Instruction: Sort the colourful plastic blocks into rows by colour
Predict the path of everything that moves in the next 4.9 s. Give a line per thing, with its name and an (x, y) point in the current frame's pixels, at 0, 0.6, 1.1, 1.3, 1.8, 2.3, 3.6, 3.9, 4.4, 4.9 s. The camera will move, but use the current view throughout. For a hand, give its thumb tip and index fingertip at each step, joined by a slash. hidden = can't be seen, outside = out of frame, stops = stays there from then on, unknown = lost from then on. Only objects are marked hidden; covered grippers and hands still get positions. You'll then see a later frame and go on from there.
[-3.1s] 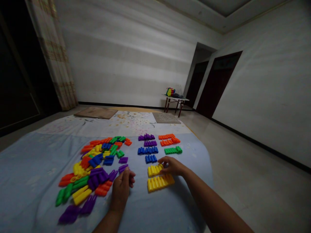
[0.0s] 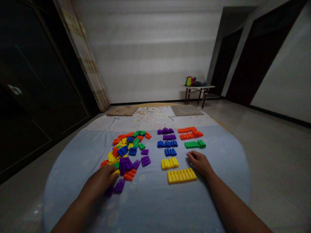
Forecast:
yellow block: (115, 173) (153, 172) (156, 166) (160, 164) (163, 163) stops
yellow block: (112, 157) (112, 157) (112, 157) (112, 157) (112, 157) hidden (150, 163) (151, 164) (157, 176) (163, 178)
left hand: (121, 172)/(117, 176) (152, 167)/(151, 164) (156, 171)/(155, 161) (158, 170)/(158, 162) (162, 169)/(162, 159) (124, 157)/(124, 153) (149, 170)/(152, 166) (152, 170)/(151, 161) (153, 182)/(156, 169) (158, 184)/(163, 172)

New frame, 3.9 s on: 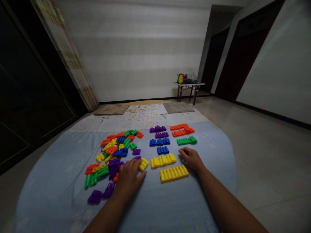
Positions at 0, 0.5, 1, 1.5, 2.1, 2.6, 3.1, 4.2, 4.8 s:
yellow block: (143, 164) (149, 176) (155, 178) stops
purple block: hidden hidden hidden hidden (127, 161) (147, 154) (146, 149) hidden (153, 136)
left hand: (143, 171)/(142, 162) (145, 184)/(148, 170) (150, 185)/(155, 172) (130, 165)/(130, 160) (130, 163)/(131, 158) (149, 156)/(149, 152) (145, 152)/(147, 145) unknown

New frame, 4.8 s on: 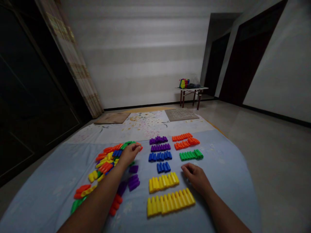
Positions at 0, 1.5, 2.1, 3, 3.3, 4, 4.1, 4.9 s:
purple block: (134, 183) (136, 180) (146, 149) stops
orange block: (138, 147) (138, 147) (138, 147) (138, 147) (140, 148) (135, 149) (134, 149) (138, 182)
left hand: (141, 147)/(143, 147) (134, 184)/(138, 175) (145, 152)/(147, 148) (137, 142)/(138, 140) (140, 150)/(142, 147) unknown

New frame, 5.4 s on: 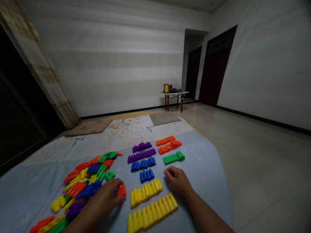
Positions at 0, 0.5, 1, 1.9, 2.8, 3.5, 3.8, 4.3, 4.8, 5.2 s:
orange block: (121, 190) (157, 148) (157, 140) hidden (159, 143) stops
blue block: (86, 193) (86, 193) (86, 193) (86, 193) (86, 193) (86, 193) (86, 193) (79, 198) (73, 202) (102, 212)
left hand: (122, 195)/(124, 184) (158, 152)/(156, 146) (157, 143)/(156, 138) unknown

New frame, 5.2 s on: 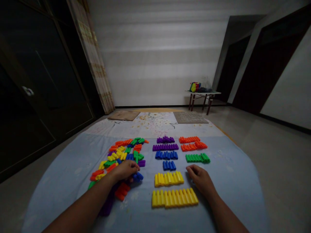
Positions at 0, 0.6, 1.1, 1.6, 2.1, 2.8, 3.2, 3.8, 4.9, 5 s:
blue block: (138, 177) (141, 172) (146, 166) (163, 151) (162, 152) (158, 152) (158, 153) stops
blue block: (129, 164) (129, 164) (129, 164) (129, 164) (129, 164) (129, 164) (129, 164) (129, 164) (134, 168) (135, 168)
left hand: (140, 170)/(139, 171) (141, 177)/(145, 164) (144, 171)/(147, 162) (162, 155)/(165, 147) (160, 155)/(164, 148) (157, 158)/(158, 150) (158, 159)/(159, 151) (132, 151)/(131, 151) (139, 171)/(134, 168) (138, 172)/(134, 167)

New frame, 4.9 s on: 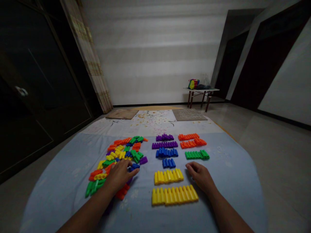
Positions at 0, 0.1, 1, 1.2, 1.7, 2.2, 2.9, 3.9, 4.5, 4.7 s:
blue block: (134, 167) (134, 167) (172, 148) (172, 150) stops
blue block: hidden hidden hidden hidden hidden hidden (128, 154) (141, 164) (143, 166) (151, 160)
left hand: (138, 169)/(133, 167) (138, 170)/(133, 166) (172, 152)/(173, 144) (171, 154)/(172, 146) (158, 140)/(157, 138) (131, 156)/(131, 154) (129, 156)/(130, 152) (139, 161)/(140, 160) (142, 170)/(143, 162) (149, 166)/(148, 159)

